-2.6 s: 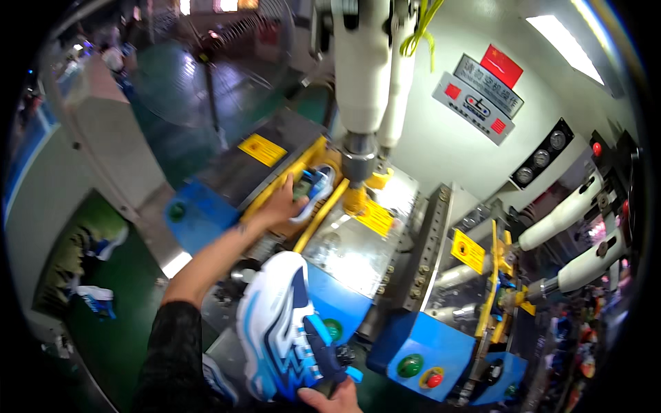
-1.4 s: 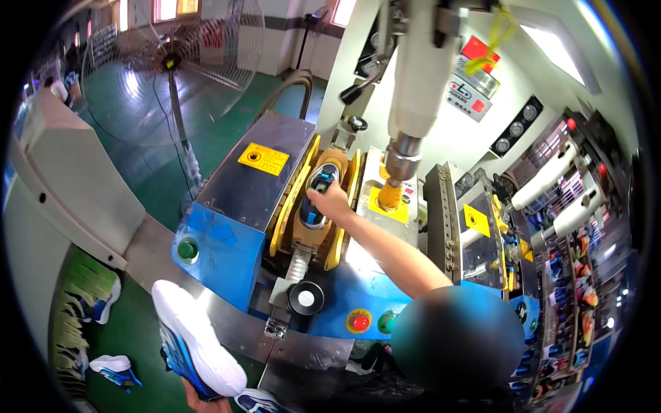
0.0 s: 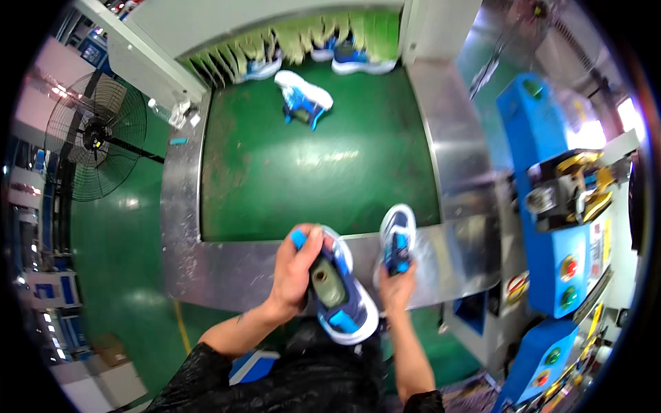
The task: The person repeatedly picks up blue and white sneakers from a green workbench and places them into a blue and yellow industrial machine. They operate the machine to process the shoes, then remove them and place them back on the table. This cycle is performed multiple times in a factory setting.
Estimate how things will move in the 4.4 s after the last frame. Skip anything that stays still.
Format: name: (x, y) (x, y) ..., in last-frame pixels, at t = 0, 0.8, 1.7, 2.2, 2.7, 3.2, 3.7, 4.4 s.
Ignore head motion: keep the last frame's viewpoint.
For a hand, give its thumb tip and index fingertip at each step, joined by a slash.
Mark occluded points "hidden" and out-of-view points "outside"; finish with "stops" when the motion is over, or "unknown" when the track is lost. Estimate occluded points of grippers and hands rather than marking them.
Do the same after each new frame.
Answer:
blue and white sneaker: (337, 289) outside hidden hidden hidden hidden hidden hidden
blue and white sneaker: (398, 241) outside hidden hidden hidden hidden hidden hidden
blue and white sneaker: (258, 68) (258, 68) (258, 68) (258, 68) (257, 98) (222, 238) (298, 271) outside
blue and white sneaker: hidden hidden hidden hidden hidden hidden outside (526, 390)
left hand: (317, 230)/(326, 245) outside outside (212, 202)/(208, 193) (216, 213)/(214, 204) (231, 184)/(242, 185) (271, 283)/(316, 244) (518, 388)/(535, 370)
right hand: (381, 270)/(412, 262) outside unknown

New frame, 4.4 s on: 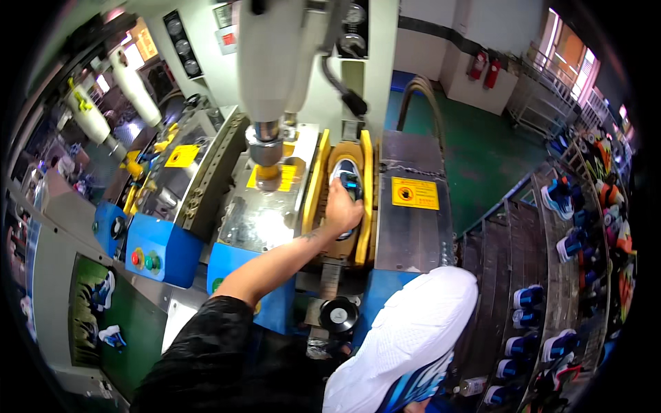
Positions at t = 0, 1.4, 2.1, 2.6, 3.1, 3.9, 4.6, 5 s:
blue and white sneaker: (405, 346) (260, 190) hidden hidden hidden (80, 276) hidden hidden
blue and white sneaker: (346, 191) (201, 347) (162, 381) (159, 352) stops
blue and white sneaker: (112, 337) (112, 337) (112, 337) (112, 337) (117, 336) (90, 364) (139, 286) (152, 259)
left hand: (359, 200)/(336, 178) (206, 359)/(211, 352) (173, 379)/(172, 374) (172, 366)/(169, 364) (147, 394)/(141, 393) (94, 377)/(99, 358) (147, 188)/(138, 182) (147, 170)/(154, 170)
right hand: (414, 386)/(420, 364) (325, 203)/(342, 186) (177, 377)/(175, 372) (150, 351)/(151, 343) (117, 343)/(117, 327) (109, 386)/(96, 350) (142, 318)/(150, 288) (140, 270)/(163, 255)

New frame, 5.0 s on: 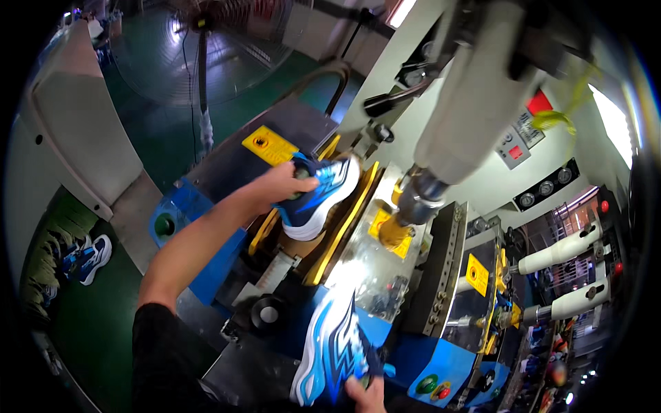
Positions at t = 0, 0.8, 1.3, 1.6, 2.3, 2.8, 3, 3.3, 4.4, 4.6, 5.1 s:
blue and white sneaker: (318, 194) (164, 325) (226, 390) outside outside hidden hidden hidden hidden hidden hidden
blue and white sneaker: (211, 400) (211, 400) (211, 400) (211, 400) (199, 395) outside hidden hidden hidden hidden hidden
blue and white sneaker: (336, 351) (322, 201) (324, 205) (324, 205) hidden hidden hidden hidden hidden hidden hidden
blue and white sneaker: (50, 297) (50, 297) (50, 297) (50, 297) (50, 297) (50, 297) (50, 297) (50, 297) (50, 297) (49, 288) outside
left hand: (318, 183)/(312, 178) (138, 340)/(151, 327) outside/(216, 394) outside outside unknown
right hand: (343, 378)/(357, 349) (314, 184)/(347, 179) (333, 374)/(348, 343) outside (207, 402)/(208, 384) outside unknown

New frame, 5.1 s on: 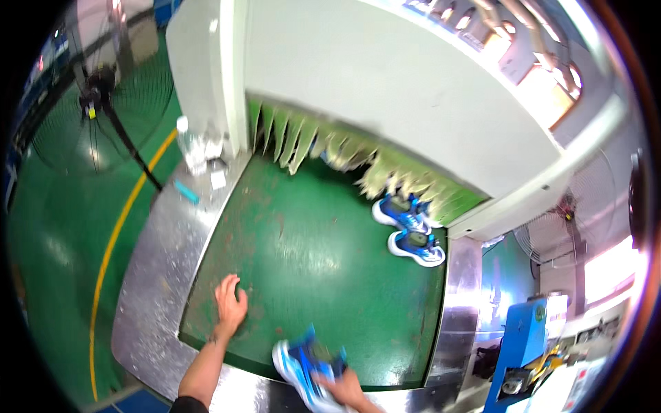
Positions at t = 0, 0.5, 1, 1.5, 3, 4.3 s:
blue and white sneaker: hidden hidden hidden outside outside (407, 401)
blue and white sneaker: (310, 374) outside outside hidden hidden hidden
left hand: (241, 293)/(236, 279) outside unknown
right hand: (314, 377)/(326, 357) outside unknown

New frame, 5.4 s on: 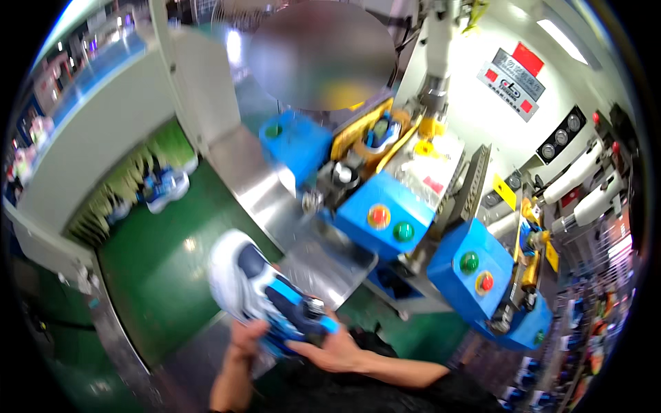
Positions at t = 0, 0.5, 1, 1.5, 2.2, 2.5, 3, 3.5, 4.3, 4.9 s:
blue and white sneaker: (264, 292) (264, 292) (264, 292) (264, 292) (264, 292) (264, 292) (264, 292) (283, 319) hidden hidden
blue and white sneaker: (382, 132) (382, 132) (375, 117) (215, 217) (269, 239) (318, 265) (272, 366) (183, 329) hidden hidden
blue and white sneaker: (266, 294) (380, 206) (383, 155) (375, 131) (373, 114) (373, 114) (373, 114) hidden hidden hidden
left hand: (267, 318)/(270, 278) (359, 137)/(336, 114) (359, 105)/(361, 105) (193, 227)/(199, 226) (228, 256)/(233, 245) (282, 292)/(277, 264) (217, 343)/(229, 319) (157, 290)/(177, 291) unknown
right hand: (288, 344)/(301, 298) (390, 262)/(392, 234) (395, 190)/(408, 190) (368, 133)/(394, 127) (399, 240)/(416, 203) (353, 286)/(364, 244) (289, 347)/(286, 342) (276, 327)/(290, 319) unknown

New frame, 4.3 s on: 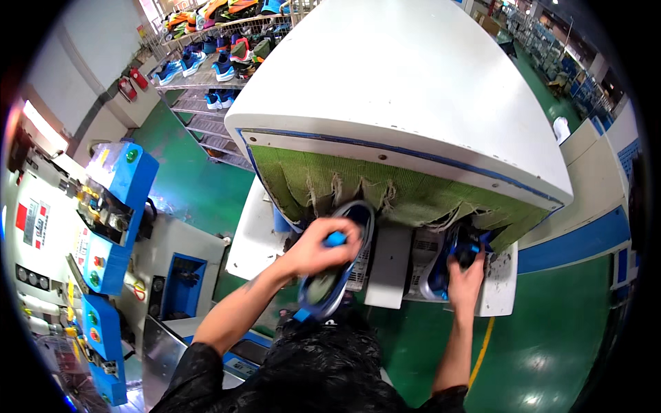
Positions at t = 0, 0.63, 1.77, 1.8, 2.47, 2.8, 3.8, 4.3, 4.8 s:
blue and white sneaker: hidden hidden hidden hidden (125, 214) (125, 214) (148, 312) (199, 345) (188, 335)
blue and white sneaker: outside outside outside outside (149, 385) (141, 213) (117, 207) (120, 220) (102, 221)
left hand: (350, 255)/(352, 250) (234, 383)/(225, 379) outside outside (165, 382)/(163, 378) (125, 247)/(120, 251) (145, 319)/(151, 323) (194, 356)/(206, 355) (182, 347)/(190, 350)
right hand: (453, 258)/(474, 241) (211, 371)/(208, 366) outside outside (166, 373)/(158, 367) (153, 204)/(155, 204) (110, 203)/(117, 205) (122, 222)/(120, 206) (122, 305)/(112, 296)

